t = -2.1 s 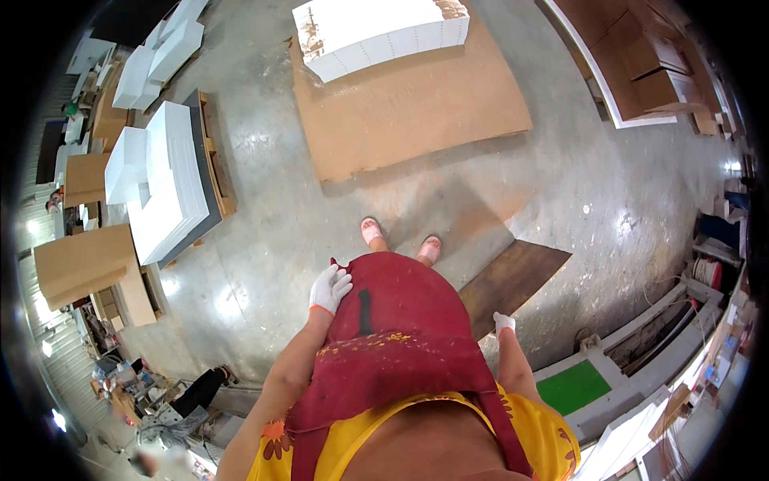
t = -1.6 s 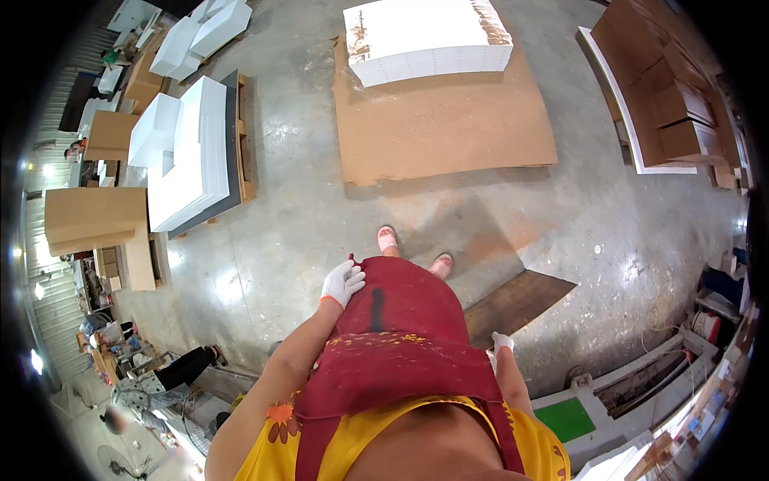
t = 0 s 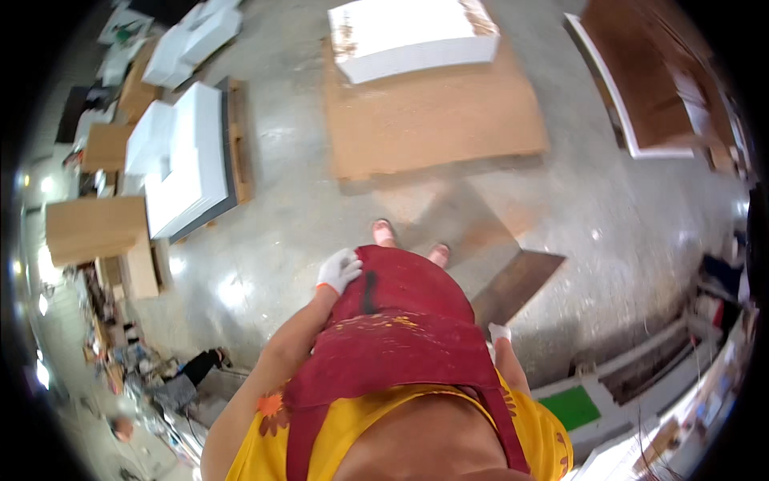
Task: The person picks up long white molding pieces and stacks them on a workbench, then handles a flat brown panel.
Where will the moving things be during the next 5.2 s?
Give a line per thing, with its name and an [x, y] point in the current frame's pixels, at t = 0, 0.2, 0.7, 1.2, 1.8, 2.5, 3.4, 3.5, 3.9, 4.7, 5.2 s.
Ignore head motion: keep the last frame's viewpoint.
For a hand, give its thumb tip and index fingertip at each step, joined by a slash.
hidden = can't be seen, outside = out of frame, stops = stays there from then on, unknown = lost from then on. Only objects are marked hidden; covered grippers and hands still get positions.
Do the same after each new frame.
flat dark brown panel: [514, 289] [533, 286] [534, 270] [515, 271] [512, 268] [509, 257] [555, 289] [571, 286] [610, 258] [658, 183] [659, 100]
left hand: [355, 249]/[360, 248] [367, 236]/[372, 240] [338, 232]/[338, 233] [329, 248]/[327, 252] [323, 241]/[326, 240] [330, 231]/[334, 231] [395, 185]/[396, 187] [425, 171]/[427, 172] [607, 120]/[603, 122] [550, 155]/[552, 156] [582, 75]/[579, 79]
right hand: [490, 325]/[494, 328] [497, 305]/[499, 312] [507, 295]/[506, 303] [508, 309]/[505, 316] [503, 317]/[504, 324] [506, 319]/[514, 321] [538, 334]/[539, 339] [553, 336]/[553, 340] [598, 318]/[596, 325] [674, 208]/[675, 211] [679, 119]/[680, 121]

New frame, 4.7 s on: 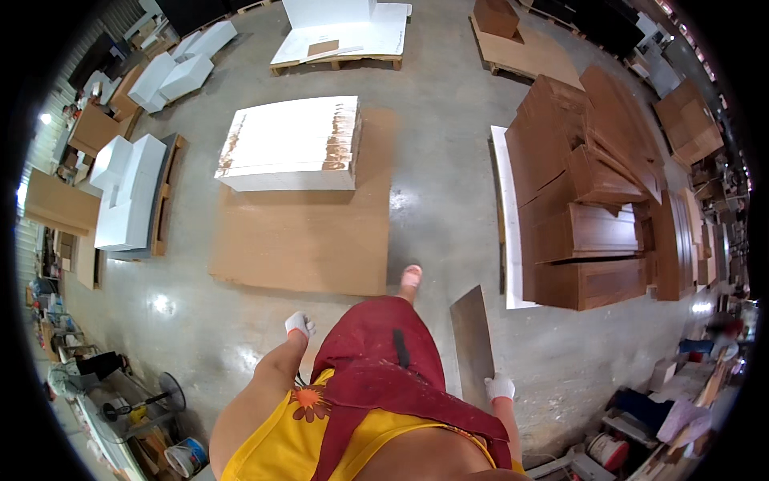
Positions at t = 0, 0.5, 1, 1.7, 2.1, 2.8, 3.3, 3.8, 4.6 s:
flat dark brown panel: [473, 346] [506, 238] [505, 152] [475, 134] [487, 118] [475, 73] [454, 15] outside outside
left hand: [304, 315]/[303, 317] [367, 227]/[370, 230] [335, 256]/[338, 255] [346, 166]/[350, 168] [363, 100]/[365, 102] [379, 56]/[380, 58] [370, 55]/[372, 55] [369, 34]/[369, 38] [393, 26]/[394, 33]
right hand: [487, 379]/[494, 380] [529, 269]/[536, 270] [526, 171]/[529, 176] [495, 163]/[497, 167] [512, 139]/[515, 142] [502, 90]/[507, 94] [481, 21]/[486, 23] outside outside

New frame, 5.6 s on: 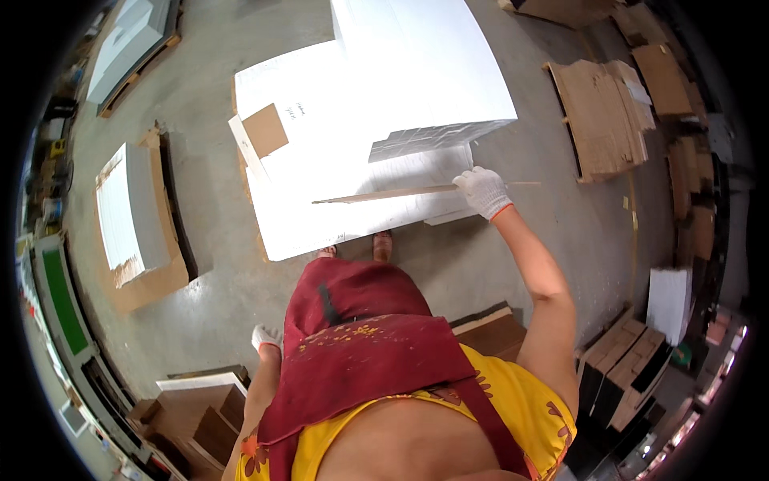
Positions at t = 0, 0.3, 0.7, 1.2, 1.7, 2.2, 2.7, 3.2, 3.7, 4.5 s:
flat dark brown panel: [415, 191] [431, 163] [416, 141] [422, 149] [440, 142] [431, 156] [404, 165] stops
left hand: [259, 322]/[261, 325] [272, 323]/[276, 323] [284, 320]/[286, 319] [287, 316]/[291, 315] [289, 322]/[292, 321] [300, 319]/[305, 316] [299, 369]/[297, 368] [278, 399]/[279, 391] [293, 400]/[300, 393] [235, 416]/[241, 410]
right hand: [466, 186]/[463, 188] [478, 156]/[476, 155] [465, 119]/[468, 113] [482, 135]/[483, 132] [496, 128]/[496, 111] [439, 178]/[439, 154] [369, 261]/[362, 253] [367, 270]/[366, 264] [314, 243]/[308, 240] [166, 330]/[167, 326]

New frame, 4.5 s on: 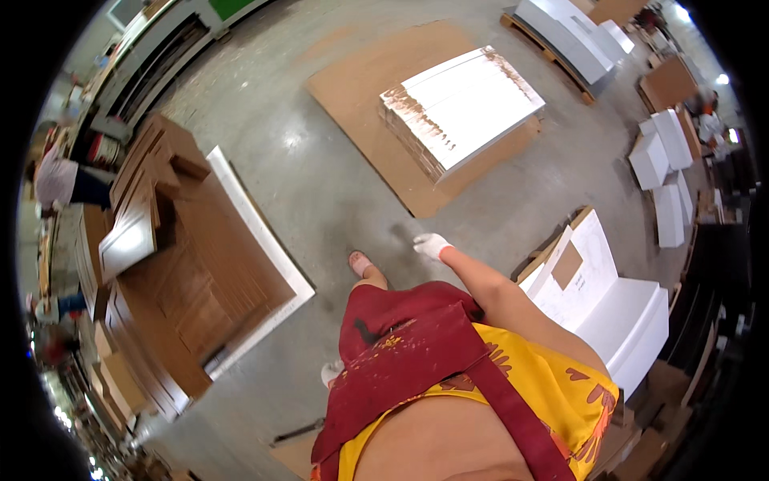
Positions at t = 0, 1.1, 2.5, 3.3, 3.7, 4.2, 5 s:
left hand: [317, 360]/[322, 358] [227, 179]/[236, 185] [196, 112]/[198, 115] [174, 87]/[178, 90] [171, 109]/[176, 111] [155, 111]/[162, 114] [156, 84]/[157, 85]
right hand: [414, 248]/[413, 242] [352, 112]/[354, 115] [264, 48]/[265, 49] [232, 33]/[237, 34] [152, 43]/[151, 45] [110, 65]/[110, 67] [93, 97]/[92, 95]

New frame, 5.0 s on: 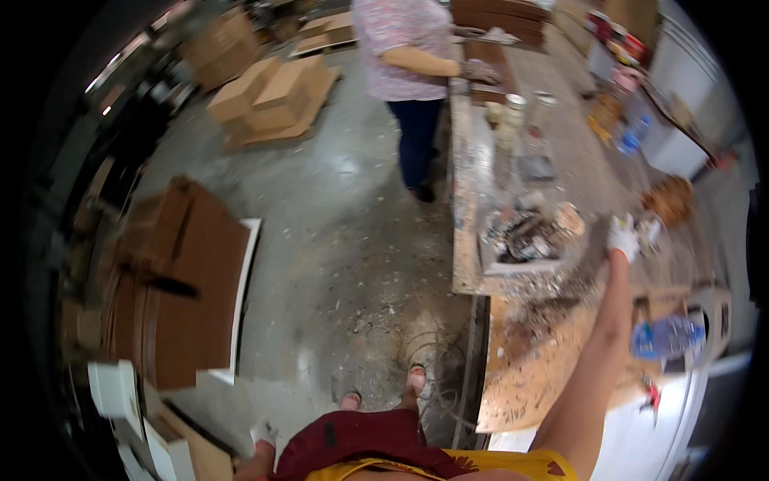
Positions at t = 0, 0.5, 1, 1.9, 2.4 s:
brown feather duster: [667, 201] hidden hidden [195, 394] outside
left hand: [276, 433]/[269, 431] [290, 448]/[290, 446] [309, 449]/[310, 447] outside outside

